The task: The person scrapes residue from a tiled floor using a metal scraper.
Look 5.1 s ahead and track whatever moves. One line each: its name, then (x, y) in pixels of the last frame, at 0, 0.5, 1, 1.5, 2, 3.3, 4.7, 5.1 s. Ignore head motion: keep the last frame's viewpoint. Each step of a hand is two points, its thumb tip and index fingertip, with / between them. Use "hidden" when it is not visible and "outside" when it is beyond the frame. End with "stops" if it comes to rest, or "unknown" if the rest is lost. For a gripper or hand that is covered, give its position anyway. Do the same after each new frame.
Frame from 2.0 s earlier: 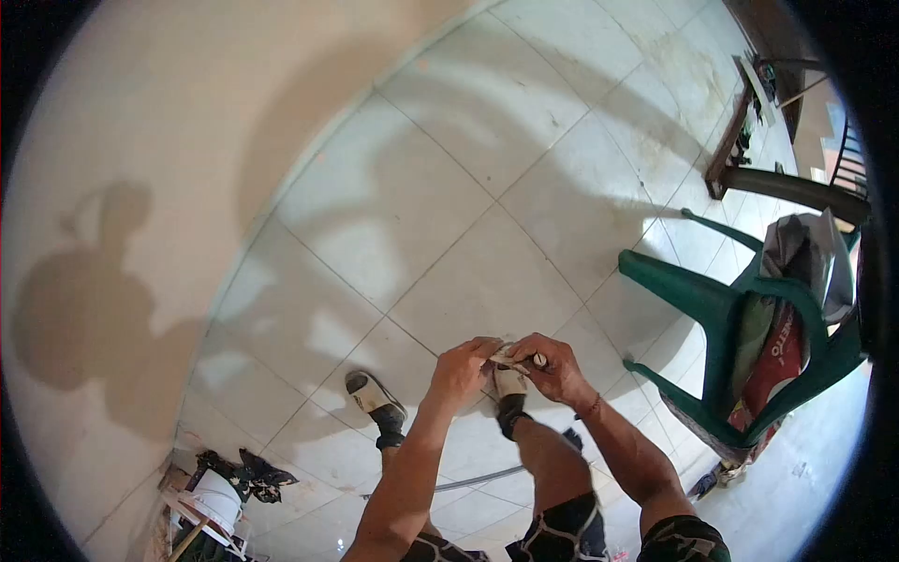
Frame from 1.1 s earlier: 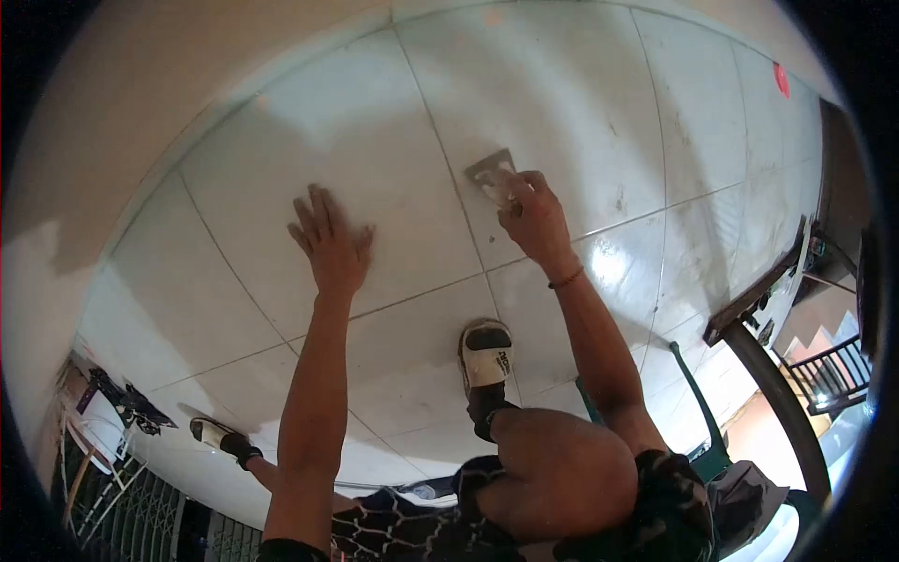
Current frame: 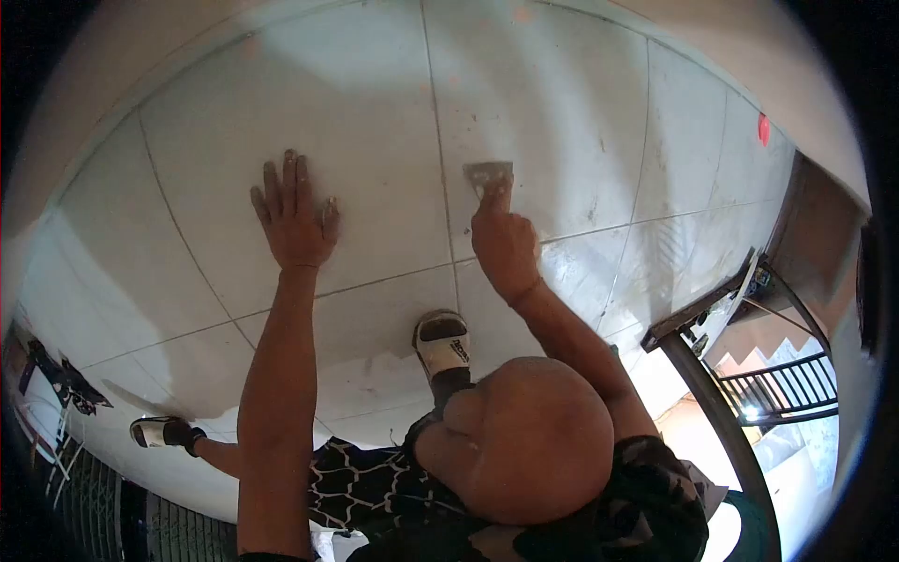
metal scraper: (492, 184) (562, 102) (546, 29) (547, 27) (542, 46) (584, 80) (600, 38) (410, 47)
right hand: (484, 209)/(494, 187) (576, 138)/(560, 96) (590, 51)/(547, 33) (593, 37)/(538, 25) (588, 72)/(540, 44) (573, 99)/(575, 97) (590, 50)/(589, 54) (427, 80)/(415, 50)

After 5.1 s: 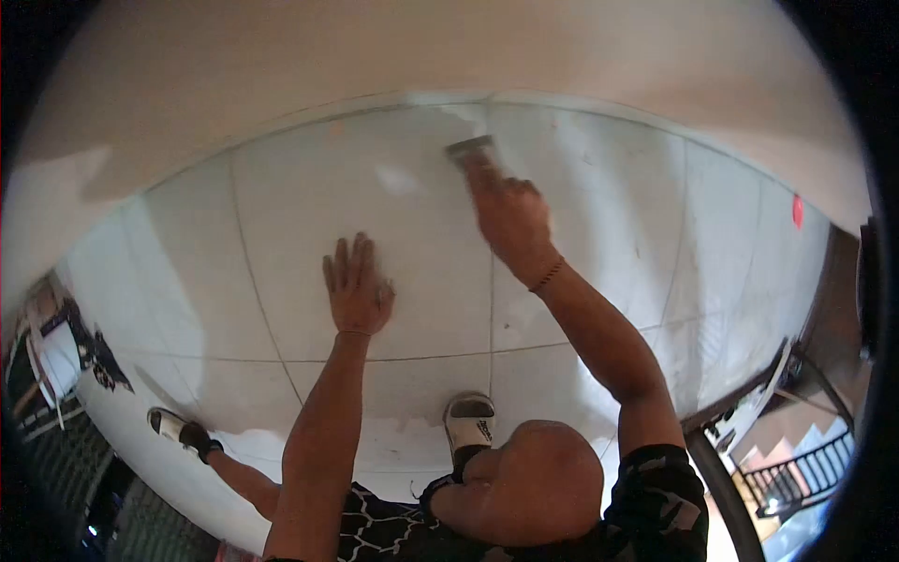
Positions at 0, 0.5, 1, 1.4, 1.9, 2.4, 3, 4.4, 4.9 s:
metal scraper: (476, 159) (354, 144) (365, 135) (345, 139) (344, 137) (321, 151) (371, 156) (345, 146) (345, 145)
right hand: (488, 191)/(480, 163) (388, 137)/(352, 147) (405, 135)/(350, 143) (391, 140)/(339, 144) (391, 141)/(343, 146) (365, 149)/(325, 153) (407, 171)/(368, 161) (384, 144)/(344, 149) (378, 143)/(336, 145)

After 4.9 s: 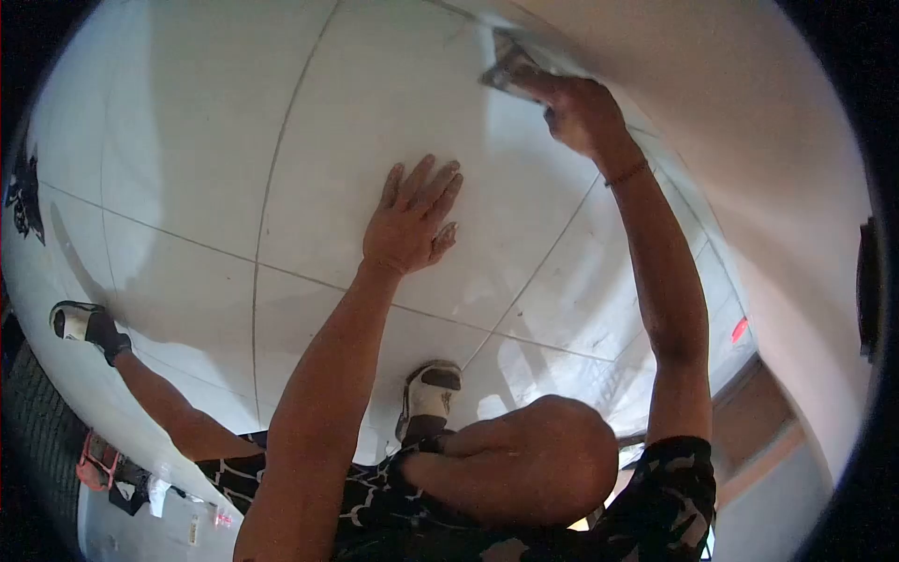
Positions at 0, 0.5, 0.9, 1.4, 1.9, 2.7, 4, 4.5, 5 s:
metal scraper: (515, 79) (513, 84) (538, 148) (538, 147) (542, 146) (564, 152) (593, 181) (604, 196) (586, 193)
left hand: (451, 224)/(457, 178) (449, 226)/(459, 178) (422, 146)/(395, 104) (477, 79)/(450, 11) (494, 84)/(464, 20) (517, 105)/(519, 60) (601, 172)/(604, 118) (598, 188)/(608, 147) (347, 133)/(303, 100)
right hand: (549, 102)/(509, 72) (546, 121)/(517, 86) (537, 177)/(541, 155) (534, 178)/(541, 159) (532, 178)/(542, 159) (547, 177)/(565, 161) (582, 188)/(608, 182) (597, 191)/(615, 190) (565, 193)/(605, 192)

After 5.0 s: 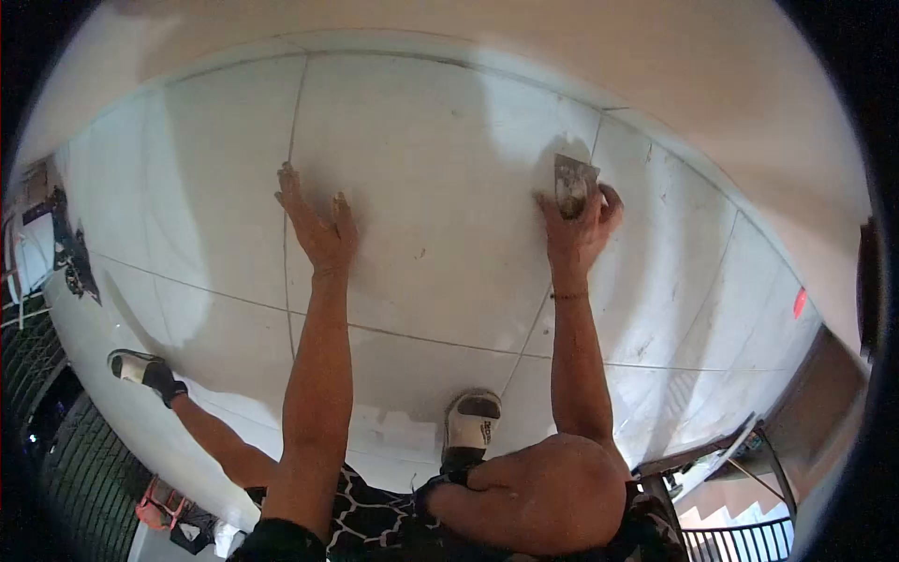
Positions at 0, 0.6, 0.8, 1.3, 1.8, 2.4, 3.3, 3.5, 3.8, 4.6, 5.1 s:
metal scraper: (573, 188) (571, 179) (551, 187) (477, 132) (455, 118) (452, 134) (556, 131) (598, 163) (469, 133) (526, 253) (557, 208)
left hand: (330, 185)/(286, 166) (337, 185)/(296, 170) (342, 184)/(304, 170) (348, 184)/(315, 168) (343, 184)/(309, 167) (346, 187)/(312, 167) (343, 188)/(308, 169) (345, 183)/(308, 165) (343, 184)/(304, 164) (350, 185)/(313, 165) (349, 192)/(310, 172)
right hand: (553, 194)/(591, 181) (557, 196)/(588, 173) (546, 200)/(563, 177) (489, 146)/(471, 118) (456, 137)/(460, 111) (447, 161)/(447, 126) (545, 146)/(557, 133) (592, 187)/(589, 150) (490, 142)/(459, 117) (511, 271)/(522, 239) (544, 230)/(562, 210)

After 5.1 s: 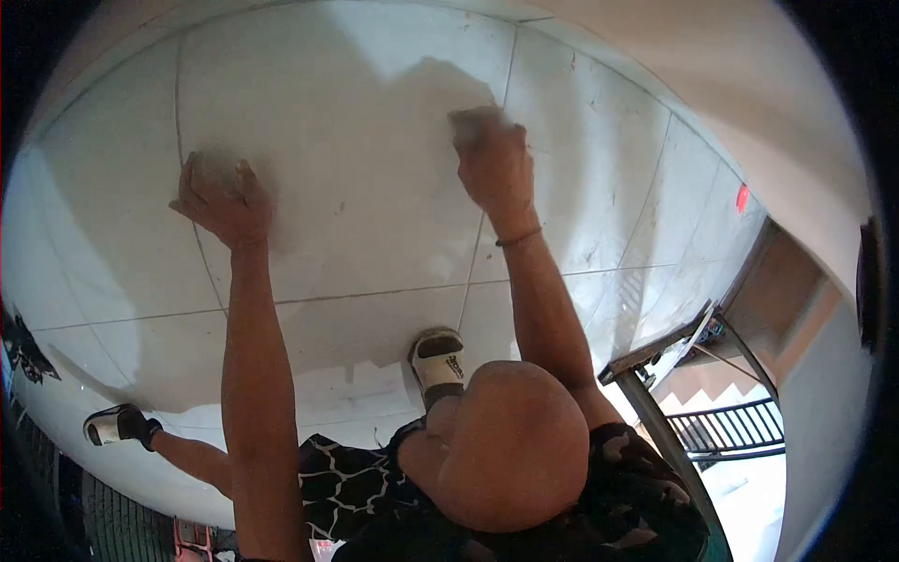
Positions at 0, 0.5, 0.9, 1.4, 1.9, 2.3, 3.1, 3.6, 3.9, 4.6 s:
metal scraper: (476, 128) (485, 110) (527, 150) (540, 105) (563, 95) (534, 115) (570, 152) (629, 140) (604, 112) (620, 147)
right hand: (466, 154)/(482, 129) (476, 123)/(492, 101) (520, 144)/(534, 137) (524, 110)/(544, 109) (554, 93)/(566, 98) (522, 113)/(529, 110) (555, 158)/(576, 148) (619, 145)/(619, 126) (600, 128)/(595, 103) (609, 155)/(607, 134)

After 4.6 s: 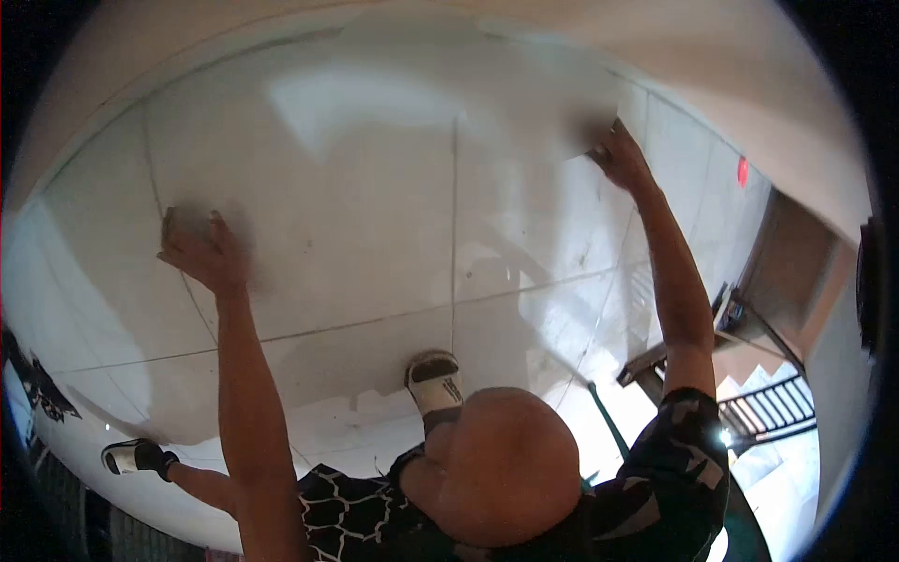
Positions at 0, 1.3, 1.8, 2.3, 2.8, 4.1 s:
metal scraper: (593, 135) (336, 249) (341, 234) (284, 273) (209, 303) (153, 342)
left hand: (213, 210)/(176, 206) (194, 344)/(177, 350) (190, 344)/(176, 349) (191, 341)/(177, 347) (193, 341)/(177, 345) (192, 348)/(177, 352)
right hand: (582, 145)/(577, 123) (337, 263)/(316, 233) (348, 262)/(337, 231) (299, 293)/(280, 267) (226, 317)/(204, 295) (160, 344)/(143, 334)

